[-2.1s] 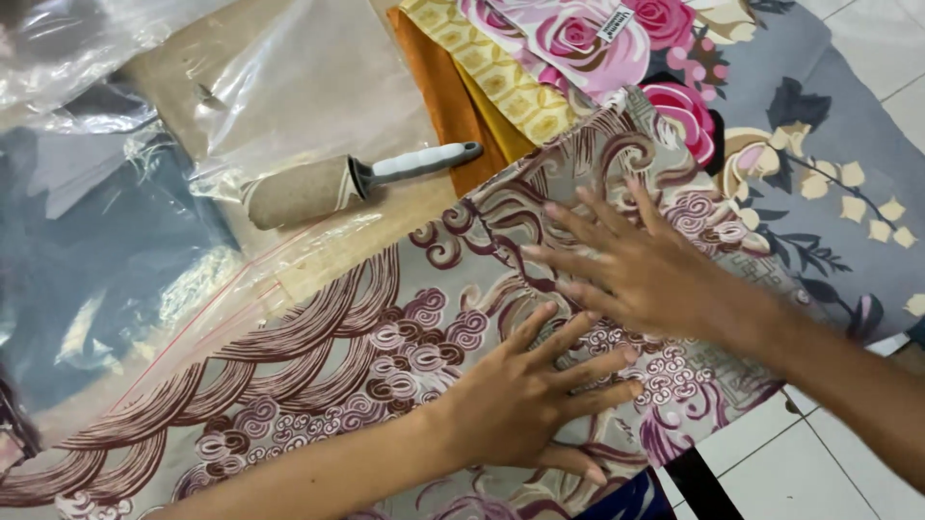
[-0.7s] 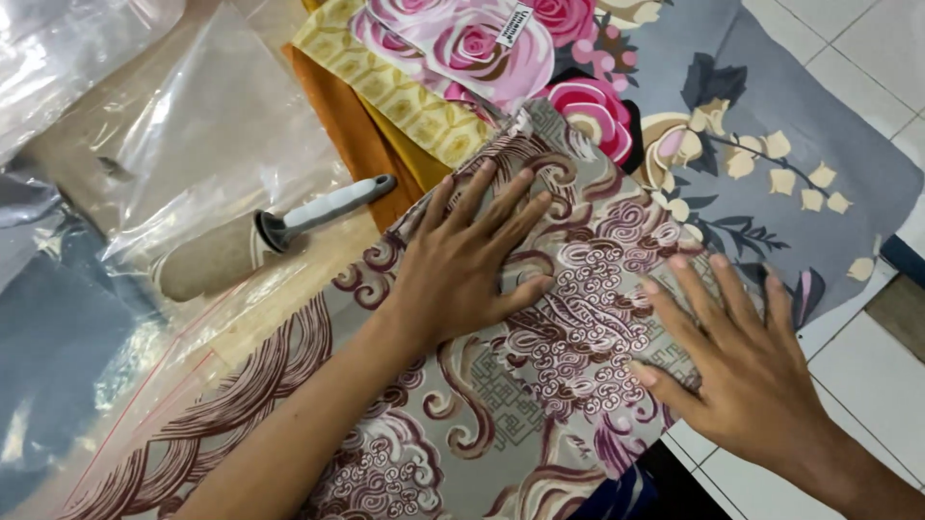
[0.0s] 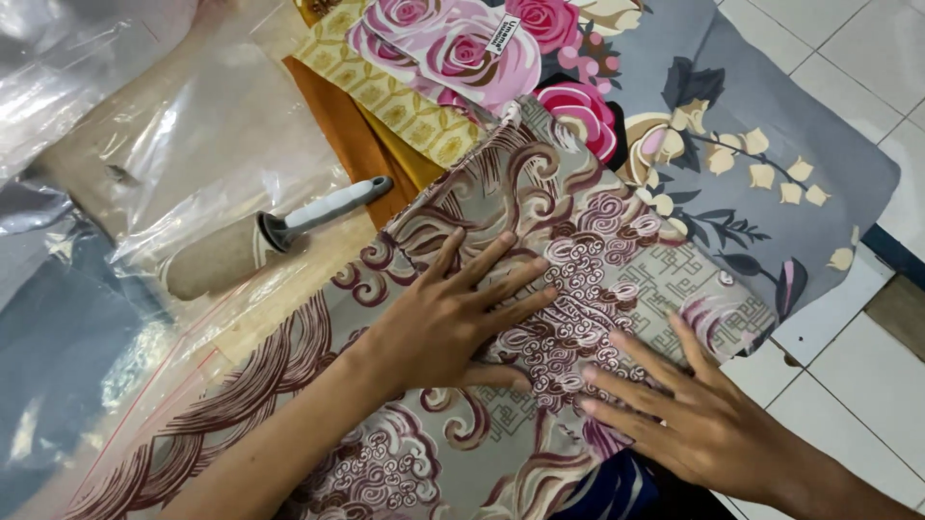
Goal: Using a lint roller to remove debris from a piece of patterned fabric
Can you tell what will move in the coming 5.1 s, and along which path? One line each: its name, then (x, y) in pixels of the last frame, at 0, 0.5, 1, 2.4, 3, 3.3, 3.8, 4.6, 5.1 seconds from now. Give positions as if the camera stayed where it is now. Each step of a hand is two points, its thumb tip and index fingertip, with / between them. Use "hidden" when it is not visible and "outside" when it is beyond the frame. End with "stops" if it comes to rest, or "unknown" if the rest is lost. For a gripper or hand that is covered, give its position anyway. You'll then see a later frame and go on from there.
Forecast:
grey fabric with maroon swirl pattern: (448, 364) (441, 367) (428, 372) stops
left hand: (528, 394)/(561, 292) (462, 244)/(403, 200) (436, 229)/(382, 226) (412, 185)/(405, 206) (418, 211)/(402, 219) (405, 212)/(385, 219) (394, 238)/(377, 227) (390, 252)/(371, 224) (550, 251)/(548, 185)
right hand: (622, 443)/(588, 400) (607, 451)/(575, 413) (588, 449)/(564, 390) (635, 380)/(640, 375) (624, 418)/(614, 395) (590, 447)/(566, 420) (576, 450)/(544, 426) (563, 502)/(531, 440) (574, 339)/(565, 258)

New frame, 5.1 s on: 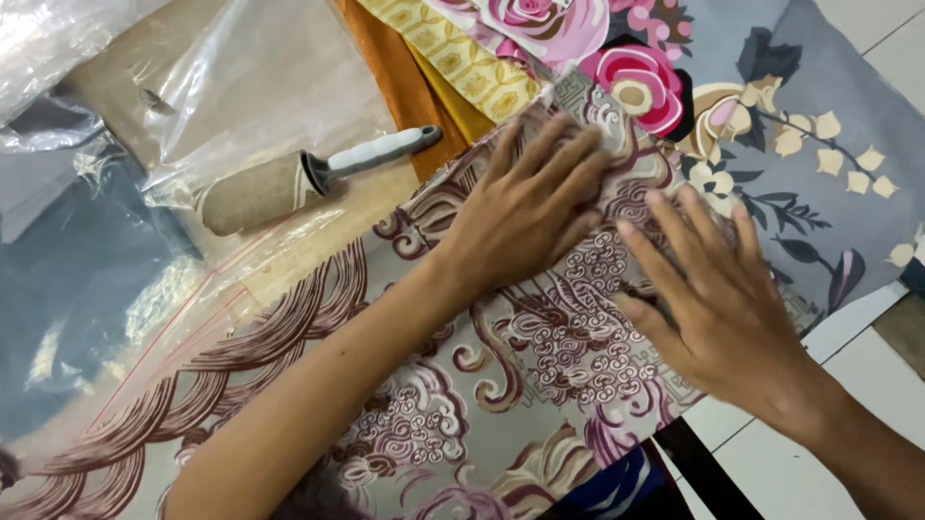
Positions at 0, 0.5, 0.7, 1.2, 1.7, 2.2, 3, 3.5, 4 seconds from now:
lint roller with white and grey handle: (295, 178) (295, 178) (295, 178) (295, 178) (295, 178) (295, 178) (295, 178) (288, 166) (688, 50)
left hand: (604, 221)/(612, 150) (597, 227)/(583, 132) (606, 229)/(590, 129) (603, 234)/(594, 156) (601, 231)/(592, 155) (599, 229)/(591, 158) (600, 230)/(588, 159) (586, 226)/(567, 198) (600, 230)/(564, 142)
right hand: (624, 310)/(624, 227) (665, 301)/(694, 207) (685, 232)/(713, 162) (602, 81)/(572, 82) (591, 84)/(571, 84) (600, 77)/(559, 58) (536, 44)/(530, 25) (360, 155)/(359, 126) outside/(801, 74)

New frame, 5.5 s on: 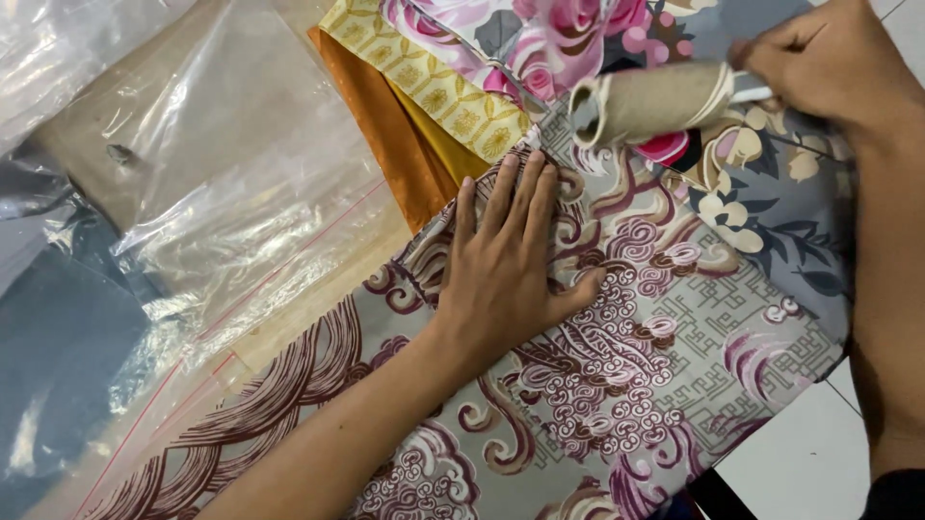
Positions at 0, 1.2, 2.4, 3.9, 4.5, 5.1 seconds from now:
lint roller with white and grey handle: (691, 95) (723, 142) (780, 330) (885, 342) (699, 228) (775, 360)
left hand: (604, 276)/(552, 169) (567, 216)/(564, 160) (561, 181)/(602, 139) (579, 181)/(613, 138) (565, 186)/(605, 133) (571, 180)/(607, 135)
right hand: (739, 49)/(757, 93) (749, 98)/(758, 118) (817, 245)/(856, 265) outside (784, 173)/(812, 219) (826, 256)/(852, 275)

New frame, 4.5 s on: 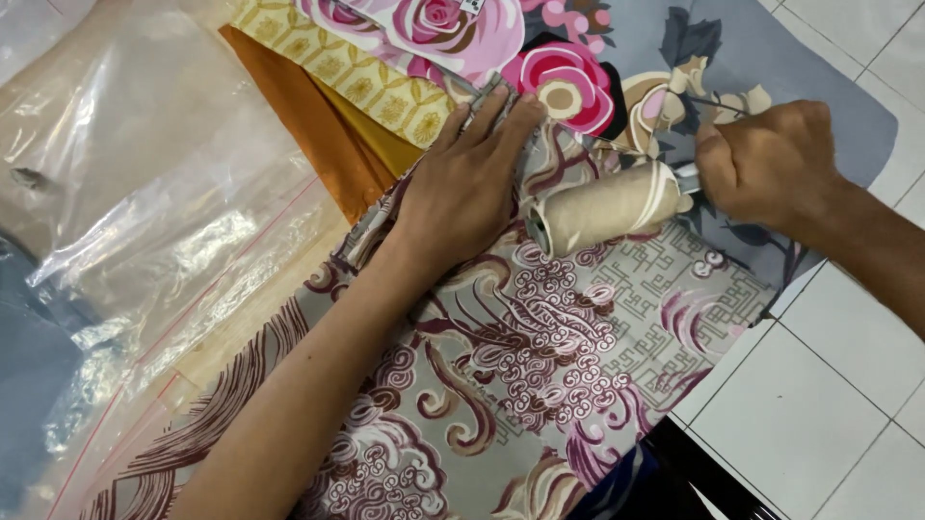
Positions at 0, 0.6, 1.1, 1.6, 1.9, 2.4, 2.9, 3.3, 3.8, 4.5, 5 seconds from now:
lint roller with white and grey handle: (640, 195) (717, 313) (613, 239) (683, 352) (699, 327) (584, 317) (659, 423) (680, 237) (729, 347) (712, 213) (704, 157)
left hand: (503, 166)/(534, 109) (507, 159)/(536, 111) (514, 225)/(526, 165) (514, 220)/(526, 162) (514, 220)/(525, 163) (514, 220)/(524, 161) (512, 218)/(523, 162) (512, 217)/(523, 161) (513, 221)/(524, 161) (611, 416)/(642, 345) (612, 411)/(643, 341)
right hand: (714, 133)/(744, 175) (756, 209)/(782, 225) (676, 162)/(714, 201) (710, 258)/(759, 274) (724, 221)/(748, 247) (629, 242)/(679, 271) (674, 314)/(696, 326) (750, 180)/(765, 194) (757, 250)/(787, 264) (814, 186)/(813, 201) (781, 96)/(816, 164)

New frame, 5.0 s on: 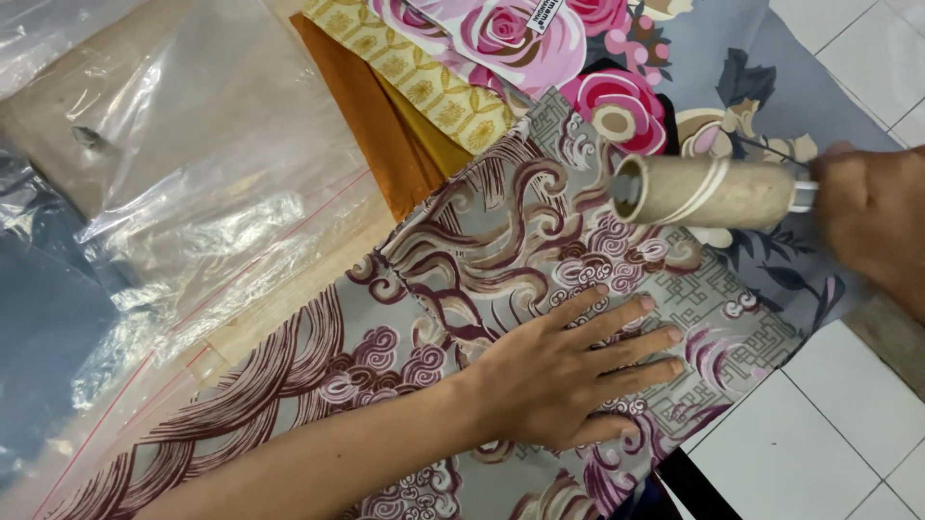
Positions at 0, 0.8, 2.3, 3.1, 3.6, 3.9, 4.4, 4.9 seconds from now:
lint roller with white and grey handle: (747, 194) (685, 151) (621, 372) (719, 336) (785, 328) (780, 351) (802, 326) (796, 240)
grey fabric with maroon swirl pattern: (455, 361) (455, 358) (447, 379) (447, 378) (463, 381) (468, 373) (463, 376) (458, 375)
left hand: (640, 430)/(678, 365) (637, 429)/(675, 366) (487, 186)/(496, 147) (487, 187)/(495, 148) (624, 341)/(643, 277) (622, 367)/(639, 265) (625, 366)/(640, 263) (638, 408)/(670, 338)
right hand: (832, 145)/(859, 214) (755, 157)/(779, 226) (652, 298)/(693, 316) (763, 291)/(808, 323) (901, 314)/(862, 353) (847, 315)/(870, 351) (845, 257)/(898, 306) (835, 183)/(853, 222)

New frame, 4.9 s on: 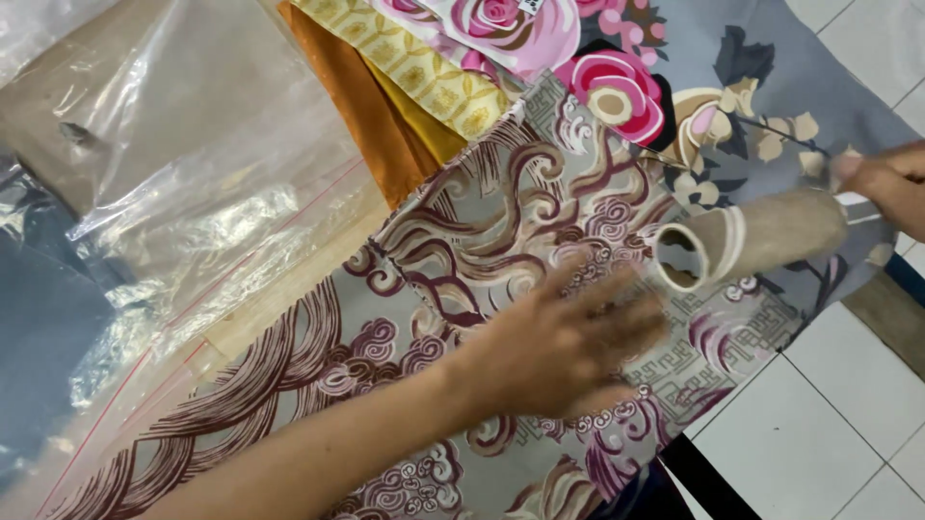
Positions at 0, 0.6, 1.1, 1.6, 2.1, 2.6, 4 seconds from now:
lint roller with white and grey handle: (795, 227) (637, 89) (584, 164) (531, 183) (506, 182) (519, 199) (547, 158)
left hand: (636, 399)/(667, 328) (638, 419)/(686, 357) (636, 423)/(684, 354) (637, 422)/(679, 353) (638, 422)/(677, 355) (632, 409)/(679, 354) (642, 421)/(680, 357)
right hand: (835, 167)/(853, 207) (690, 22)/(719, 50) (606, 86)/(629, 100) (543, 100)/(572, 116) (521, 109)/(555, 131) (524, 124)/(555, 138) (575, 95)/(604, 110)

